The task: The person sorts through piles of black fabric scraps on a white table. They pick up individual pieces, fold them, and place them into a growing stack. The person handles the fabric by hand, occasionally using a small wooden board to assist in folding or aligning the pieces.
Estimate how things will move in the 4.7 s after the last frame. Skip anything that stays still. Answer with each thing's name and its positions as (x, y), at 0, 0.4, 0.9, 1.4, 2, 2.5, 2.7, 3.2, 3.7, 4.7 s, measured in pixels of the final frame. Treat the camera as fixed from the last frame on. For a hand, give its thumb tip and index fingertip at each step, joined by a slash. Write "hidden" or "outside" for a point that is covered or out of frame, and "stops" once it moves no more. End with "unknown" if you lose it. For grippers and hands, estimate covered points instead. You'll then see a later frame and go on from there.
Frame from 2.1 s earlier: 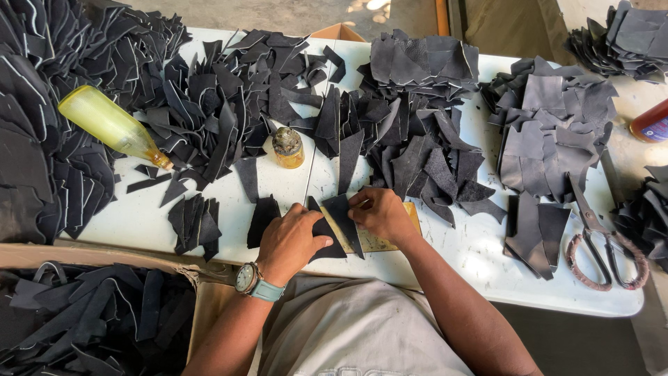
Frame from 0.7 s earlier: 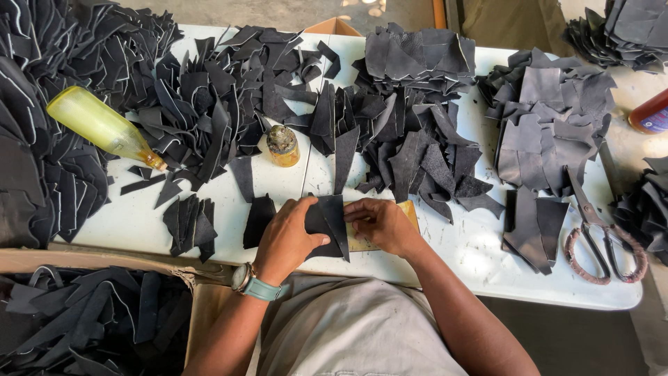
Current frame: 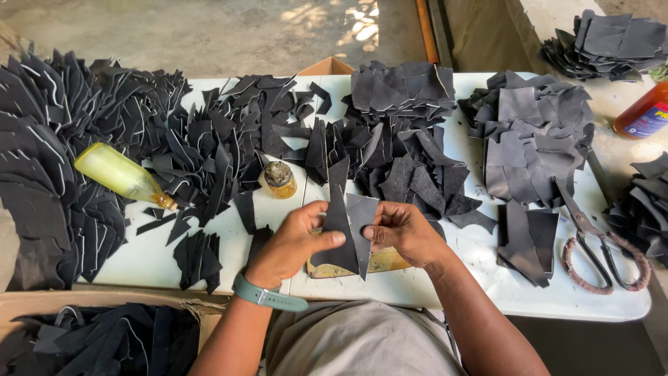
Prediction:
black fabric piece: (336, 230) (344, 231) (346, 227) (353, 223) (372, 240) (373, 243) (374, 243) (376, 246) (384, 247) (383, 228)
black fabric piece: (361, 225) (371, 227) (371, 226) (374, 227) (394, 239) (397, 240) (397, 240) (400, 241) (402, 239) (415, 227)
left hand: (340, 235)/(345, 216) (350, 234)/(357, 218) (352, 230)/(353, 211) (360, 231)/(358, 209) (382, 217)/(386, 210) (382, 212)/(385, 212) (383, 213)/(385, 213) (384, 210)/(386, 214) (394, 215)/(395, 212) (384, 236)/(391, 221)
right hand: (365, 233)/(363, 221) (369, 236)/(366, 223) (369, 234)/(366, 221) (370, 235)/(372, 230) (397, 225)/(397, 216) (399, 215)/(392, 211) (399, 215)/(392, 212) (401, 213)/(392, 206) (400, 207)/(401, 201) (410, 240)/(408, 248)

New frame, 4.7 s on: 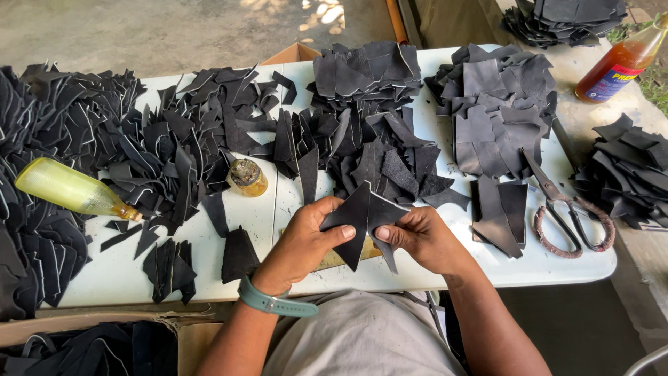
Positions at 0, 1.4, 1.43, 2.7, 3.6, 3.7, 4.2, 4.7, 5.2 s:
black fabric piece: (351, 221) (354, 203) (352, 203) (344, 191) (345, 193) (345, 194) (341, 197) (349, 210) (352, 217)
black fabric piece: (384, 217) (385, 201) (382, 200) (371, 191) (378, 187) (378, 187) (371, 193) (378, 207) (379, 213)
left hand: (352, 230)/(358, 214) (360, 225)/(348, 199) (360, 227)/(349, 197) (352, 215)/(341, 189) (355, 232)/(356, 208) (355, 232)/(354, 206) (353, 231)/(349, 216) (356, 232)/(359, 211) (356, 227)/(357, 218)
right hand: (379, 231)/(380, 238) (377, 228)/(381, 235) (378, 228)/(381, 237) (366, 222)/(375, 232) (374, 230)/(377, 230) (372, 231)/(377, 231) (364, 233)/(370, 236) (377, 226)/(376, 233) (372, 226)/(368, 225)

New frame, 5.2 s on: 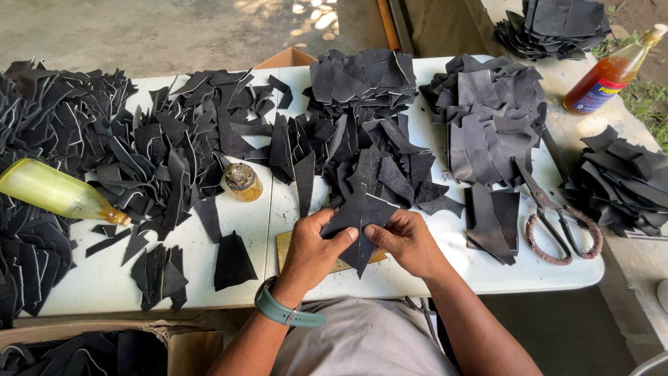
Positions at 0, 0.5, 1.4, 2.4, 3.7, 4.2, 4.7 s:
black fabric piece: (350, 221) (337, 240) stops
black fabric piece: (376, 217) (352, 233) stops
left hand: (354, 232)/(354, 223) (333, 244)/(327, 221) (334, 249)/(328, 222) (335, 251)/(326, 222) stops
right hand: (369, 230)/(364, 229) (373, 231)/(372, 221) (351, 241)/(349, 242) (343, 227)/(341, 227) (355, 244)/(351, 243) (361, 248)/(342, 234) (368, 251)/(347, 232)

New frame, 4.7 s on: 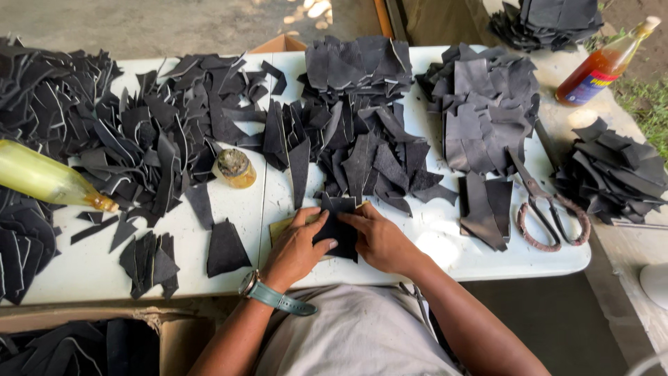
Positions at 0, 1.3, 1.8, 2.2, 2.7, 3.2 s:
black fabric piece: (334, 228) (337, 231) (469, 196) (492, 206) stops
black fabric piece: (349, 222) (355, 222) (491, 193) (510, 204) stops
left hand: (334, 245)/(325, 213) (333, 224)/(329, 214) (343, 233)/(339, 217) (332, 222)/(326, 210) (366, 180)/(355, 168) (363, 183)/(350, 163)
right hand: (364, 243)/(343, 223) (355, 238)/(357, 197) (489, 198)/(504, 177) (490, 189)/(507, 161) (376, 197)/(376, 172) (373, 200)/(374, 173)

